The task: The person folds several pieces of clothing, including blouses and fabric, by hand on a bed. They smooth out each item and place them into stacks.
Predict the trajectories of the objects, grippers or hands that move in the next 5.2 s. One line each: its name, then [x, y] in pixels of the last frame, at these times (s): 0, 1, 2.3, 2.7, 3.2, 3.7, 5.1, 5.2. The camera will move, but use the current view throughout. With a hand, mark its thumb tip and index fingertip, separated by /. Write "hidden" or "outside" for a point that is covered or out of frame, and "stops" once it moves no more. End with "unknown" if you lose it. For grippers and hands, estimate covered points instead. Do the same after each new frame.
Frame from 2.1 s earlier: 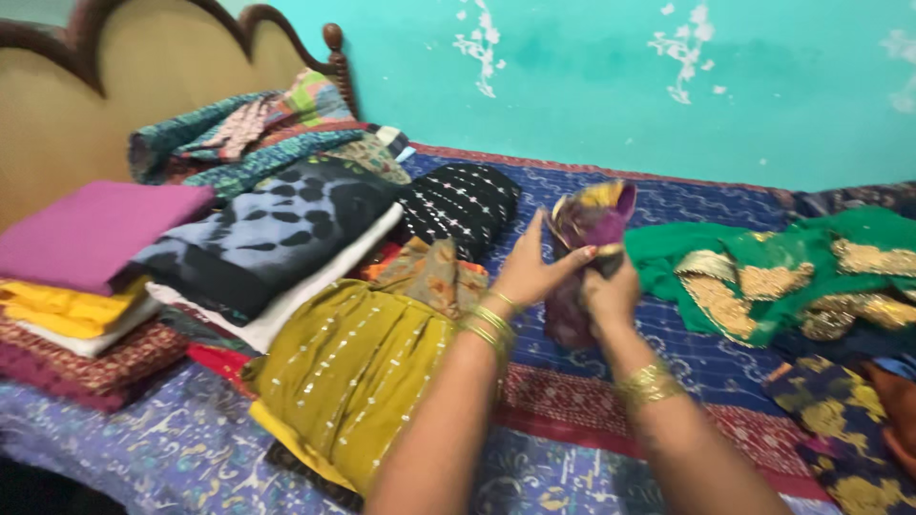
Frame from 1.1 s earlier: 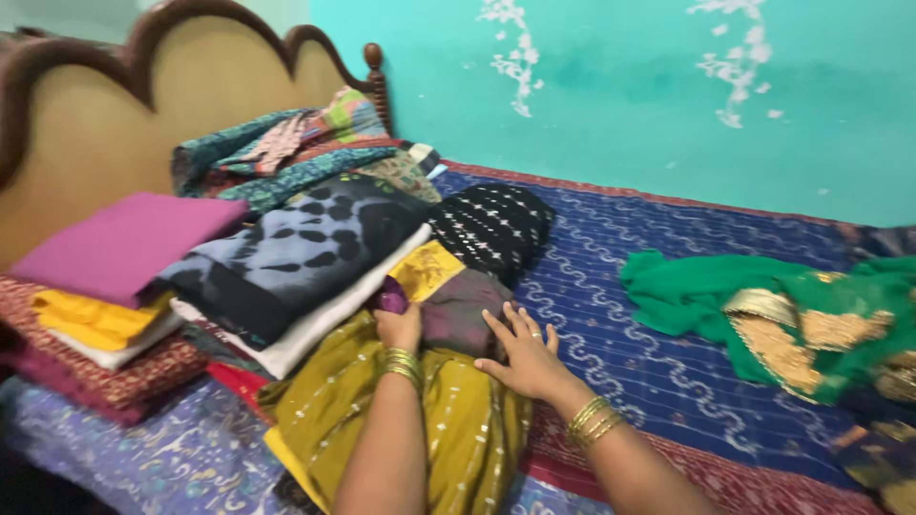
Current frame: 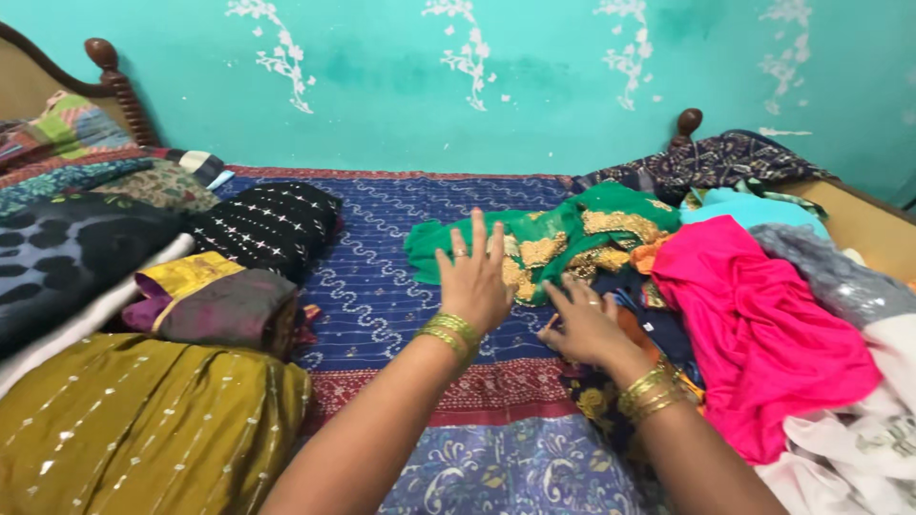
navy blouse: [647, 308] [627, 314] [458, 333] [311, 328] [338, 333] [441, 348] [471, 356] [471, 356]
bright blue blouse: hidden hidden hidden [418, 323] [490, 316] [561, 296] [662, 268] [666, 276]
left hand: [511, 290]/[496, 221] [574, 297]/[574, 303] [467, 387]/[427, 317] [307, 333]/[298, 324] [350, 331]/[332, 312] [453, 390]/[445, 360] [419, 348]/[413, 344] [419, 346]/[412, 343]
right hand: [543, 337]/[549, 284] [564, 323]/[564, 308] [511, 338]/[509, 314] [428, 369]/[437, 325] [533, 303]/[544, 292] [578, 277]/[585, 248] [746, 199]/[710, 196] [740, 218]/[713, 215]

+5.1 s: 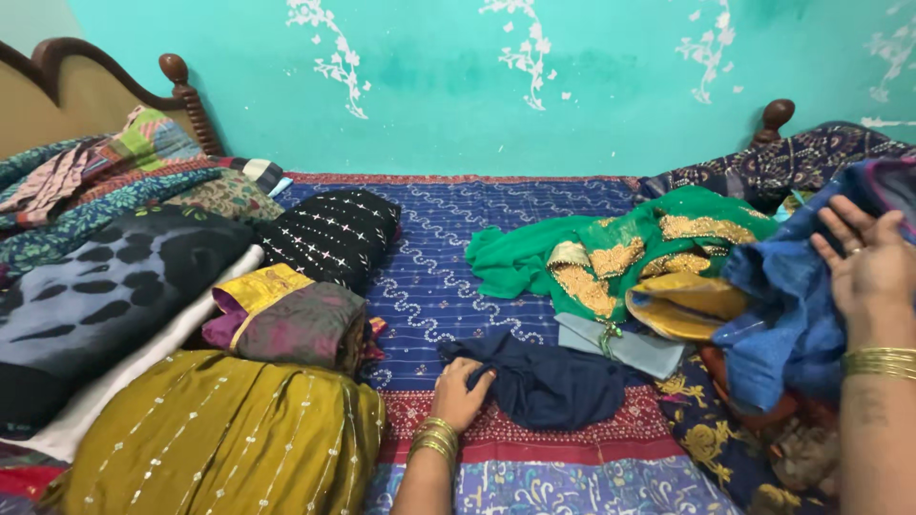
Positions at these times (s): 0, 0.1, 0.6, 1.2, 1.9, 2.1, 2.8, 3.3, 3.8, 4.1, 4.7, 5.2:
navy blouse: [544, 381] [543, 380] [541, 380] [539, 336] [545, 305] [552, 302] [520, 330] [517, 388] [523, 394] [528, 376] [501, 382] [532, 381]
bright blue blouse: [801, 300] [799, 308] [768, 359] stops
left hand: [493, 374]/[485, 369] [493, 372]/[484, 368] [501, 393]/[491, 358] [453, 329]/[453, 313] [390, 220]/[393, 210] [365, 206]/[367, 186] [436, 367]/[441, 384] [427, 358]/[404, 367] [441, 364]/[436, 346] [413, 360]/[393, 328] [437, 359]/[428, 379] [458, 369]/[433, 374]
right hand: [901, 215]/[846, 209] [883, 235]/[843, 230] [668, 257]/[665, 247] [616, 308]/[609, 295] [696, 253]/[681, 245] [780, 231]/[768, 225] [671, 338]/[646, 342] [592, 349]/[607, 351] [584, 382]/[607, 358] [641, 337]/[640, 308] [545, 388]/[543, 370] [630, 322]/[636, 310]

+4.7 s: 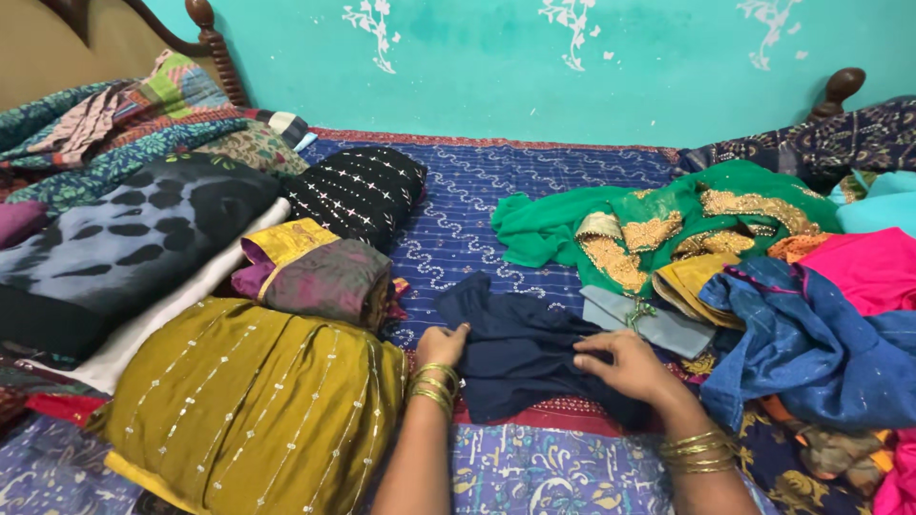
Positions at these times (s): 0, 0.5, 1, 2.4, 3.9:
navy blouse: [532, 355] [564, 356] [568, 359] [632, 301] [624, 363]
left hand: [468, 329]/[458, 347] [489, 340]/[463, 343] [479, 316]/[474, 305] [610, 404]/[608, 363] [557, 305]/[566, 281]
right hand: [579, 364]/[577, 346] [674, 302]/[681, 290] [681, 306]/[684, 285] [656, 313]/[660, 281] [681, 308]/[680, 282]

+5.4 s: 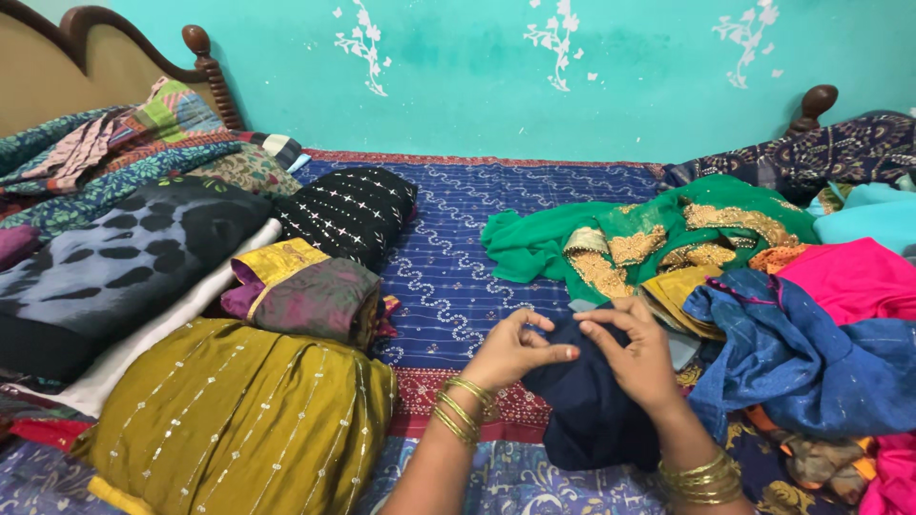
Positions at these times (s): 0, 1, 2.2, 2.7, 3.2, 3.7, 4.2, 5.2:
navy blouse: [594, 398] [554, 340] [540, 361] [541, 371] [543, 356] [541, 349] [557, 384] [549, 349]
left hand: [564, 355]/[549, 331] [519, 189]/[533, 174] [515, 348]/[489, 330] [520, 351]/[525, 342] [513, 322]/[507, 297] [542, 373]/[529, 340] [650, 220]/[642, 190] [572, 369]/[556, 334]
right hand: [585, 332]/[585, 316] [621, 330]/[621, 323] [559, 339]/[557, 329] [552, 356]/[552, 330] [572, 324]/[584, 310] [547, 355]/[552, 336] [554, 353]/[551, 349] [575, 329]/[574, 314]

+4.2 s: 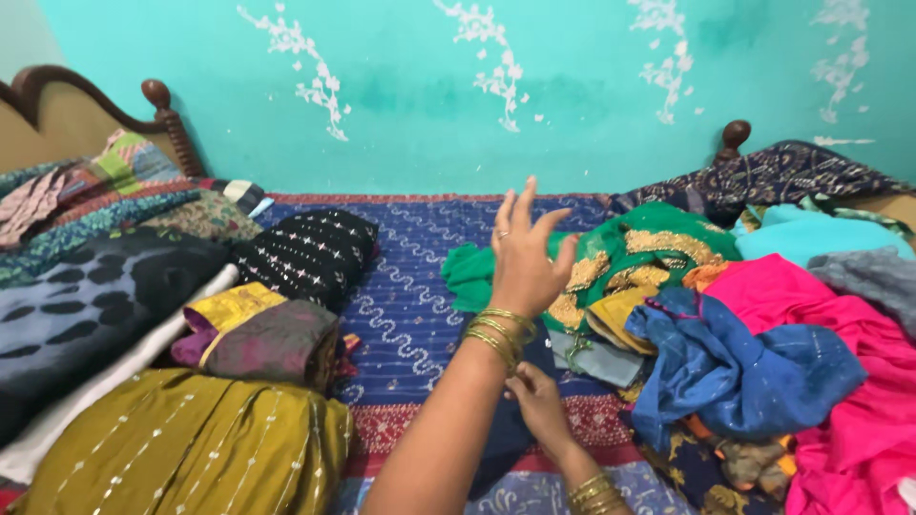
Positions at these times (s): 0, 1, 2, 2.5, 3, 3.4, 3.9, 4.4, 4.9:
navy blouse: [512, 408] [504, 373] [503, 364] [492, 386] [504, 383] [499, 407] [509, 396] stops
left hand: [572, 246]/[564, 218] [525, 392]/[510, 358] [535, 395]/[529, 354] [506, 480]/[501, 400] [459, 476]/[461, 467] [485, 347]/[487, 314] [502, 421]/[496, 382] [487, 393]/[439, 367] [489, 403]/[456, 380]
right hand: [507, 377]/[505, 373] [529, 352]/[526, 337] [545, 368]/[541, 347] [539, 438]/[524, 394] [523, 456]/[493, 429] [523, 403]/[529, 389] [497, 415]/[508, 379] [528, 411]/[559, 381] [524, 415]/[549, 389]

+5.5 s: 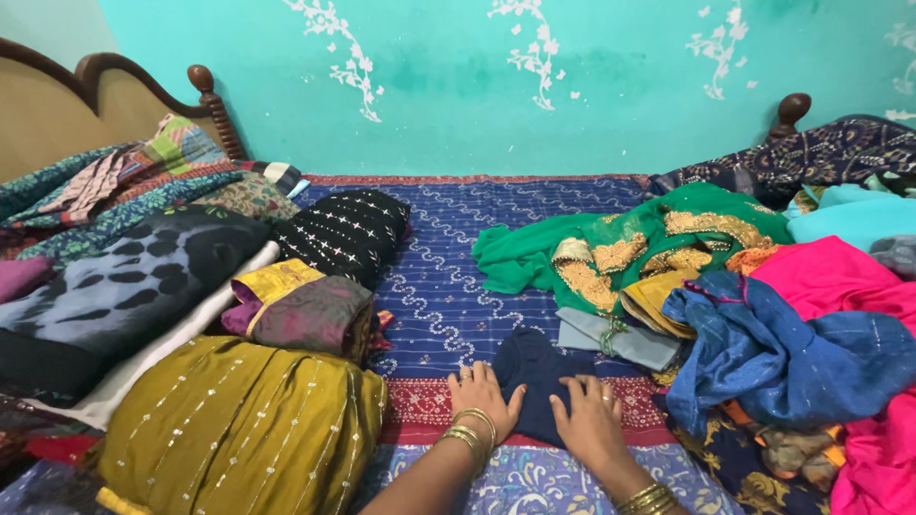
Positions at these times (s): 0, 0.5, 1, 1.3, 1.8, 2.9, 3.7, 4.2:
navy blouse: [538, 383] [538, 383] [541, 383] [540, 382] [540, 347] [540, 381] [341, 276] [296, 296]
left hand: [524, 388]/[483, 366] [526, 390]/[483, 372] [527, 391]/[484, 371] [527, 392]/[482, 372] [523, 358]/[504, 328] [521, 409]/[497, 371] [322, 290]/[323, 248] [275, 312]/[288, 290]
right hand: [554, 400]/[565, 380] [561, 390]/[572, 379] [561, 396]/[573, 386] [556, 398]/[594, 375] [564, 351]/[556, 329] [566, 413]/[559, 369] [365, 291]/[374, 257] [311, 342]/[311, 310]

